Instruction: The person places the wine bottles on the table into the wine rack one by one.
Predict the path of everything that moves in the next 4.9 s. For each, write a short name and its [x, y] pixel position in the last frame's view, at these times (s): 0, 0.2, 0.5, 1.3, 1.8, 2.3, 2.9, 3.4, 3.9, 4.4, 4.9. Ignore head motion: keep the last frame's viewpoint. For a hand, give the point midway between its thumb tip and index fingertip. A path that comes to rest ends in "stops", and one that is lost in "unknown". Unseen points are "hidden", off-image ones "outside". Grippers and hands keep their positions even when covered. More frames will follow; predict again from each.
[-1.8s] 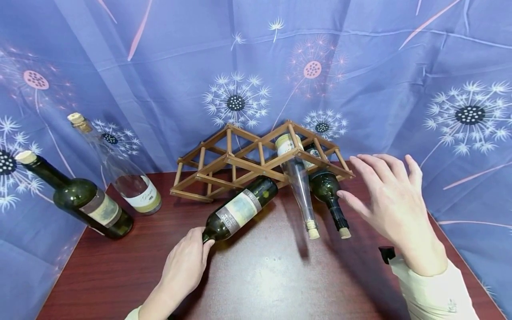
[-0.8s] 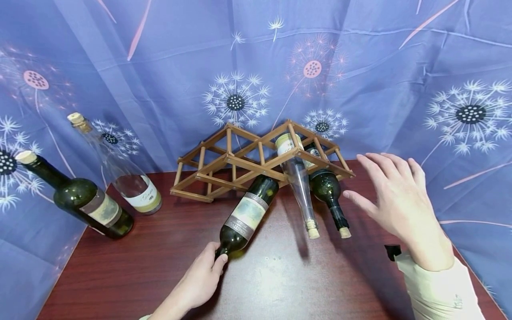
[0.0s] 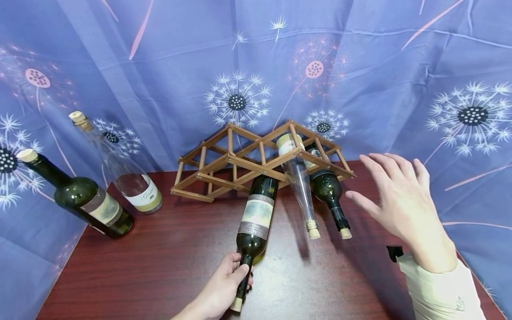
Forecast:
dark green wine bottle with label and cork: [254, 226] [256, 224] [258, 221] [264, 211] [265, 204] [265, 198] [265, 193] [265, 187] [264, 184] stops
left hand: [251, 263] [254, 262] [257, 260] [268, 248] [271, 241] [272, 233] [271, 226] [270, 220] [271, 214] [270, 209] [271, 208]

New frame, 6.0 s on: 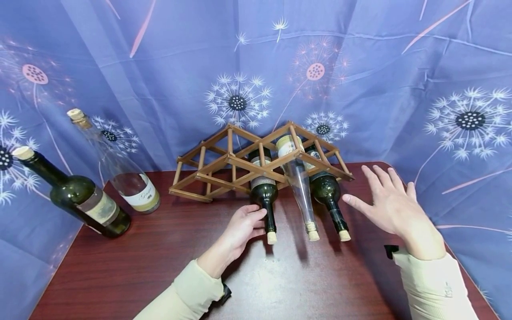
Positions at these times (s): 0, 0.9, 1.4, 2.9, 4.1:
left hand: [266, 210] [241, 201] [221, 195] [150, 194] [79, 192]

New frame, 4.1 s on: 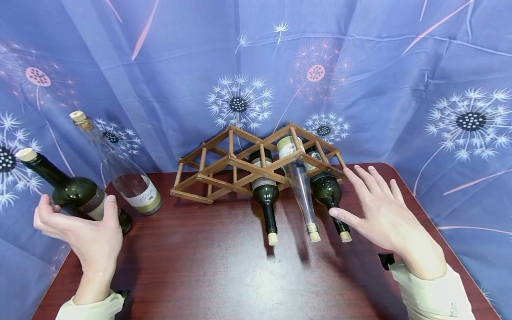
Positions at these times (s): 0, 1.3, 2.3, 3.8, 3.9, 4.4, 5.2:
dark green wine bottle with label and cork: [86, 199] [86, 199] [82, 199] [107, 188] [111, 186] [133, 181] [160, 178]
left hand: [81, 193] [83, 196] [81, 196] [111, 188] [115, 186] [137, 180] [166, 178]

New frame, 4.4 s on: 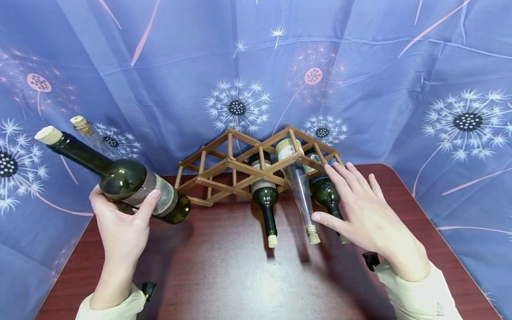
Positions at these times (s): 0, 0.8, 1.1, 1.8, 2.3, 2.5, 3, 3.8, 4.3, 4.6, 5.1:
dark green wine bottle with label and cork: [133, 184] [160, 181] [168, 181] [188, 180] [203, 181] [207, 183] [217, 185] [229, 190] stops
left hand: [137, 183] [165, 181] [173, 180] [194, 181] [207, 181] [213, 182] [220, 183] [235, 192] stops
right hand: [323, 190] [311, 191] [306, 192] [292, 195] [283, 198] [280, 199] [274, 200] [271, 202] [272, 199] [275, 197] [279, 194]

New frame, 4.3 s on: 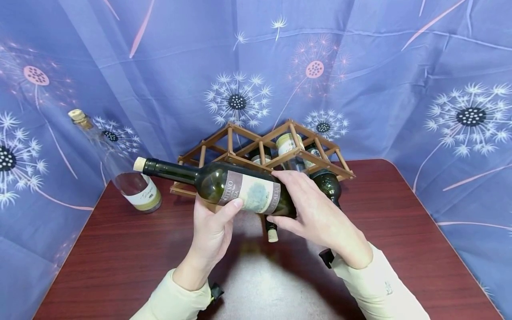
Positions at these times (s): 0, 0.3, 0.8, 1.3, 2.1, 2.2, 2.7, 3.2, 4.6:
dark green wine bottle with label and cork: [229, 186] [229, 185] [232, 185] [235, 184] [240, 183] [241, 183] [245, 180] [248, 178] [248, 190]
left hand: [235, 189] [236, 188] [238, 187] [235, 190] [229, 192] [228, 193] [226, 197] [222, 201] [218, 195]
right hand: [272, 195] [275, 193] [279, 190] [285, 187] [289, 186] [289, 185] [294, 183] [297, 182] [297, 191]

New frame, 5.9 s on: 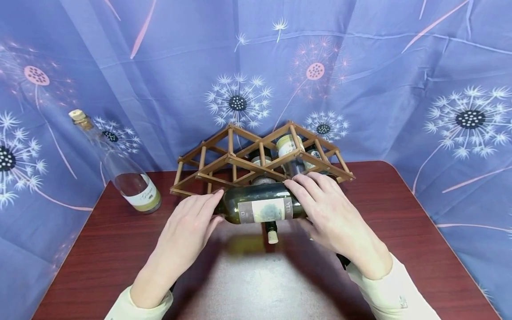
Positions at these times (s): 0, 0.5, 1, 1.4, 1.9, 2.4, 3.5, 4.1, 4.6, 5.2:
dark green wine bottle with label and cork: [243, 204] [242, 209] [236, 213] [232, 216] [228, 216] [220, 217] [207, 217] [201, 217] [197, 218] [193, 217]
left hand: [225, 205] [221, 211] [217, 216] [214, 220] [208, 224] [200, 225] [185, 230] [182, 231] [177, 234] [175, 235]
right hand: [296, 199] [292, 201] [290, 205] [287, 206] [288, 202] [295, 199] [323, 195] [334, 194] [340, 196] [351, 196]

